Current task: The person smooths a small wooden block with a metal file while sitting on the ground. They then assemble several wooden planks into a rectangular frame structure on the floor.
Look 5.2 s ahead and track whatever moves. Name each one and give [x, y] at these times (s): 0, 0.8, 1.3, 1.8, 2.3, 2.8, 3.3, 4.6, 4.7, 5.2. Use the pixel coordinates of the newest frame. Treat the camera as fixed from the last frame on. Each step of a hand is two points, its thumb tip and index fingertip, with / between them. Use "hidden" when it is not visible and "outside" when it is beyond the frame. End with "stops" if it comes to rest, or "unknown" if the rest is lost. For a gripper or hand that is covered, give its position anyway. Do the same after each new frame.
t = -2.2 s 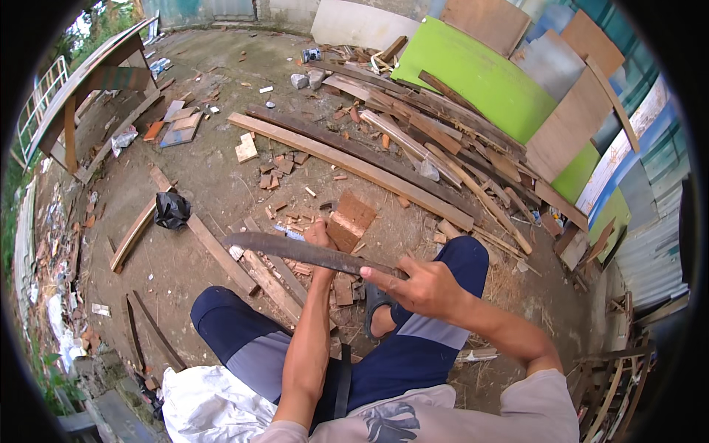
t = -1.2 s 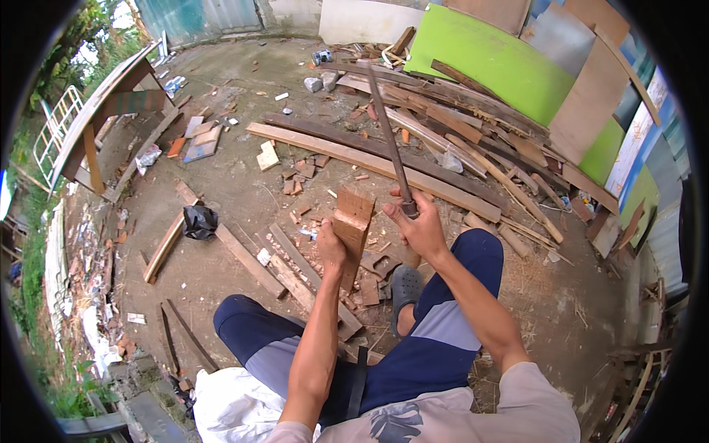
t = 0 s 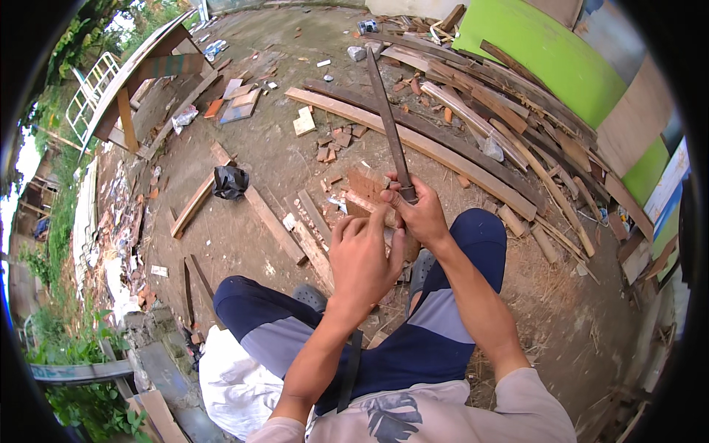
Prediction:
machete-like metal blade with wooden handle: [394, 144] [392, 149] [354, 222] [350, 211] [349, 213] [349, 214] [345, 219] [386, 192] [384, 196] [389, 206]
notched reddish wooden plank: [367, 194] [369, 217] [374, 201] [376, 198] [377, 197] [376, 200] [377, 200] [380, 208] stops
left hand: [393, 233]/[378, 204] [332, 192]/[365, 192] [341, 190]/[360, 202] [341, 198]/[360, 205] [345, 197]/[367, 206] [341, 199]/[366, 206] [346, 197]/[365, 206] [348, 190]/[367, 195] stops
right hand: [382, 192]/[386, 180] [386, 198]/[392, 185] [418, 265]/[395, 242] [410, 258]/[385, 233] [408, 262]/[382, 237] [404, 258]/[379, 236] [407, 253]/[383, 230] [430, 219]/[432, 213] [426, 222]/[430, 221] [426, 236]/[430, 243]

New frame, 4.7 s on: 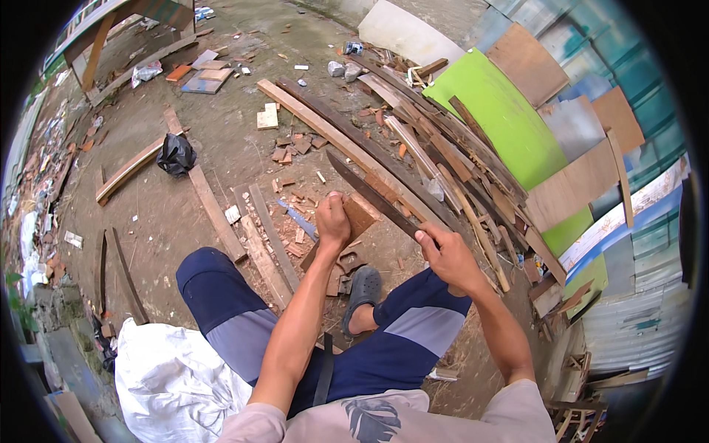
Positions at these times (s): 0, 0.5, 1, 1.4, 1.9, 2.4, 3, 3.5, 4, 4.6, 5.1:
machete-like metal blade with wooden handle: [384, 206] [386, 216] [417, 198] [365, 210] [290, 224] [277, 230] [277, 243] [252, 254] [359, 228] [372, 227] [387, 251]
notched reddish wooden plank: [357, 219] [356, 220] [330, 219] [272, 231] [231, 261] [226, 258] [244, 262] [229, 273] [256, 295] [266, 289] [282, 271]
left hand: [335, 193]/[345, 203] [332, 194]/[344, 207] [332, 198]/[317, 187] [227, 203]/[237, 191] [160, 239]/[181, 225] [167, 256]/[181, 237] [206, 264]/[189, 268] [251, 267]/[255, 268] [218, 290]/[226, 289] [220, 288]/[227, 287] [232, 267]/[245, 262]
right hand: [421, 235]/[420, 235] [418, 246]/[415, 254] [425, 228]/[410, 236] [366, 231]/[361, 238] [308, 275]/[314, 258] [293, 280]/[300, 257] [305, 280]/[306, 259] [287, 290]/[288, 272] [362, 247]/[366, 242] [378, 247]/[385, 240] [387, 232]/[389, 234]

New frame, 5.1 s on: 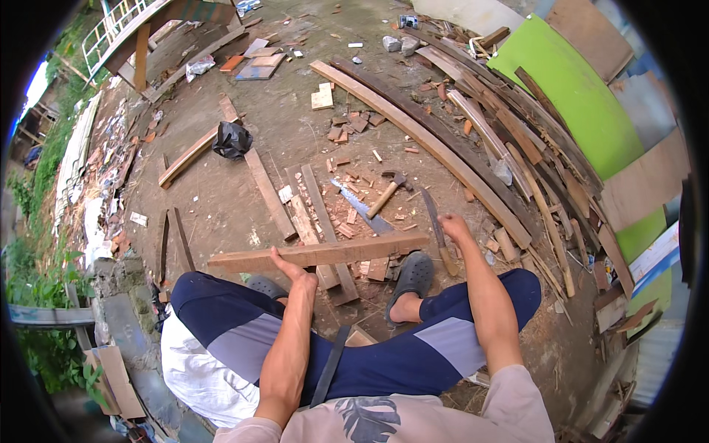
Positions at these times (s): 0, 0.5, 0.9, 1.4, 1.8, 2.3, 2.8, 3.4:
notched reddish wooden plank: [321, 254] [337, 244] [329, 246] [292, 251] [235, 260] [190, 291] [189, 238] [215, 218]
left hand: [269, 248]/[287, 244] [272, 242]/[298, 236] [264, 245]/[292, 236] [250, 251]/[276, 228] [247, 252]/[268, 217] [206, 278]/[221, 241] [239, 260]/[253, 259] [195, 246]/[187, 253]
right hand: [438, 218]/[442, 221] [446, 198]/[433, 205] [423, 230]/[434, 196] [433, 244]/[437, 196] [342, 266]/[316, 204] [255, 274]/[236, 230] [229, 220]/[228, 191] [231, 228]/[235, 207]

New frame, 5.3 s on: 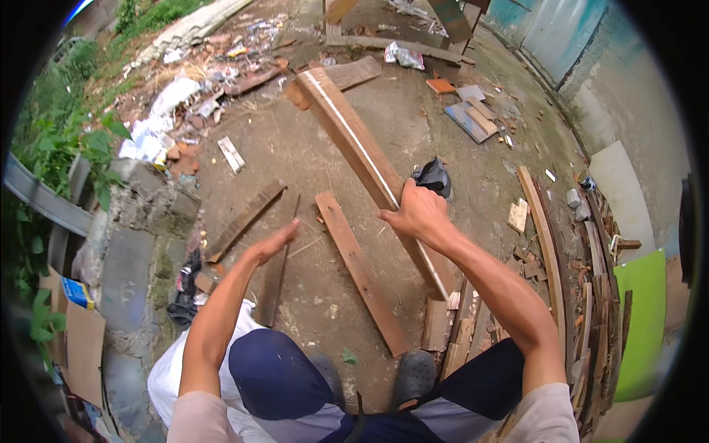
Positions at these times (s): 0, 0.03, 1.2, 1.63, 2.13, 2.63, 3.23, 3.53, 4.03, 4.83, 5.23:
H-shaped wooden frame with white stripe: [374, 172] [368, 160] [352, 188] [338, 209] [330, 214] [357, 249] [361, 263] [359, 264] [359, 246] [365, 217] [363, 219]
left hand: [289, 225]/[286, 228] [295, 224]/[294, 227] [224, 183]/[211, 198] [230, 217]/[218, 238] [248, 227]/[234, 244] [286, 263]/[262, 241] [279, 285]/[248, 284] [258, 280]/[254, 304] [278, 278]/[262, 283] [278, 259]/[263, 271] [282, 259]/[268, 270]
right hand: [378, 215]/[404, 194] [372, 207]/[401, 188] [380, 175]/[380, 201] [416, 247]/[444, 238] [421, 250]/[442, 236] [441, 308]/[463, 301] [428, 330]/[455, 320] [424, 329]/[454, 314] [429, 312]/[454, 296] [428, 296]/[455, 282] [437, 291]/[456, 289]

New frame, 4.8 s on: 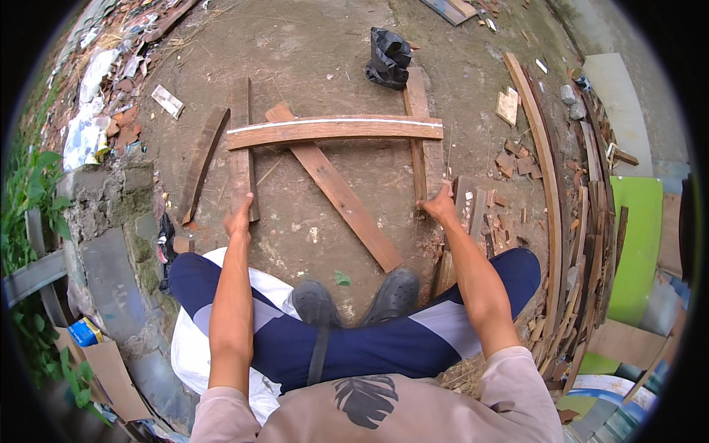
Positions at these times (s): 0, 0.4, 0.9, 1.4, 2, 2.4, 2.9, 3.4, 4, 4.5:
left hand: [250, 195]/[240, 208] [254, 193]/[245, 207] [258, 200]/[240, 201] [231, 197]/[239, 202] [229, 200]/[241, 204] [242, 198]/[236, 214] [253, 197]/[236, 221] [261, 211]/[225, 195] [255, 223]/[233, 185] [238, 220]/[234, 185]
right hand: [417, 203]/[445, 185] [428, 197]/[447, 192] [440, 183]/[438, 187] [438, 184]/[437, 188] [437, 186]/[437, 191] [423, 191]/[444, 188] [419, 198]/[443, 187] [420, 214]/[442, 173] [429, 212]/[427, 177] [432, 213]/[427, 180]

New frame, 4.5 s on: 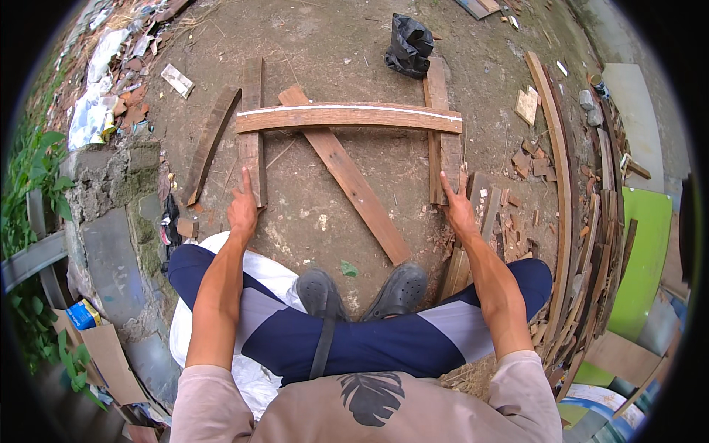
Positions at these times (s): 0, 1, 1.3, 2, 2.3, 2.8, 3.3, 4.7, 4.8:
left hand: [246, 203]/[243, 168] [255, 198]/[243, 158] [272, 185]/[233, 157] [269, 190]/[231, 175] [265, 190]/[245, 196] [246, 180]/[252, 194] [246, 178]/[254, 190] [250, 211]/[232, 183] [249, 210]/[232, 185]

